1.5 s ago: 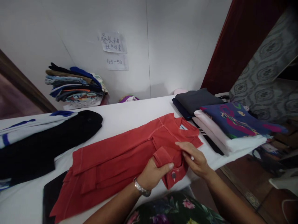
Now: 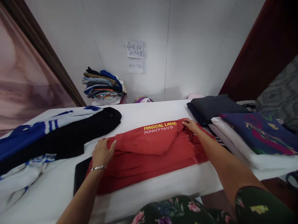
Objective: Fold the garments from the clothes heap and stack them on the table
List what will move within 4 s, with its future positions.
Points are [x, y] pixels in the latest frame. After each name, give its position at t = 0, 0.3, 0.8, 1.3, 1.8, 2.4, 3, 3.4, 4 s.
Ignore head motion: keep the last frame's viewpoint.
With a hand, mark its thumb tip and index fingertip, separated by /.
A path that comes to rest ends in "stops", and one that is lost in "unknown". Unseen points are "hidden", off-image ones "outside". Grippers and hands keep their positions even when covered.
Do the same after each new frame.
red long-sleeve polo shirt: [147, 151] [148, 152] [146, 153] [148, 152] [146, 153] [148, 153] [157, 151] stops
left hand: [115, 141]/[112, 138] [123, 137]/[118, 135] [110, 138]/[111, 135] [119, 138]/[118, 136] unknown
right hand: [182, 123]/[182, 122] [181, 121]/[184, 123] [180, 120]/[181, 121] [180, 119]/[179, 117] [174, 126]/[175, 122] [173, 132]/[172, 126] [161, 147]/[159, 138] unknown

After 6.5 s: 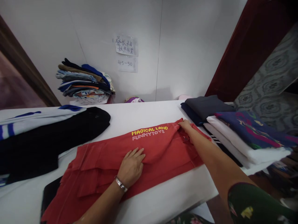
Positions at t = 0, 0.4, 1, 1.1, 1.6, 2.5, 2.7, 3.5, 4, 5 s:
red long-sleeve polo shirt: [142, 157] [143, 158] [142, 157] [143, 156] [141, 156] [144, 156] [147, 157] [152, 157] [150, 159] [142, 157]
left hand: [139, 163]/[146, 155] [139, 166]/[146, 158] [143, 159]/[139, 147] [143, 159]/[139, 148] [142, 158]/[139, 147] [143, 159]/[139, 148] [141, 156]/[138, 150] [123, 139]/[119, 142] [118, 141]/[111, 146] [129, 151]/[126, 143]

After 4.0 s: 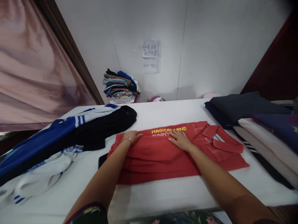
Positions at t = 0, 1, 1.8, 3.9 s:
red long-sleeve polo shirt: [169, 152] [161, 150] [175, 150] [162, 148]
left hand: [142, 133]/[137, 136] [150, 143]/[148, 135] [154, 143]/[151, 137] [142, 144]/[143, 139]
right hand: [169, 138]/[168, 132] [189, 128]/[188, 123] [168, 149]/[166, 139] [237, 155]/[234, 147]

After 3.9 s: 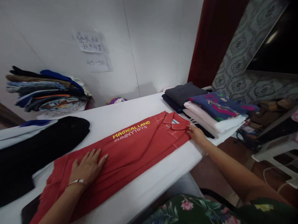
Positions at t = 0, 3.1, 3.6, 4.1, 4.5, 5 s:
red long-sleeve polo shirt: [128, 152] [159, 131] [162, 134] [164, 134] [161, 137] [162, 136]
left hand: [102, 159]/[104, 152] [155, 122]/[147, 116] [167, 122]/[160, 119] [154, 116]/[150, 116] [137, 118]/[136, 122] [137, 121]/[137, 124]

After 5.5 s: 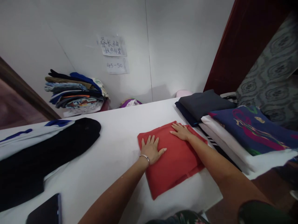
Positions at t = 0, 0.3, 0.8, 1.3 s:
left hand: [167, 147]/[159, 138] [166, 147]/[159, 138] [152, 139]/[147, 134] [147, 142]/[140, 136]
right hand: [169, 133]/[169, 126] [171, 130]/[171, 125] [171, 154]/[169, 143] [193, 158]/[192, 148]

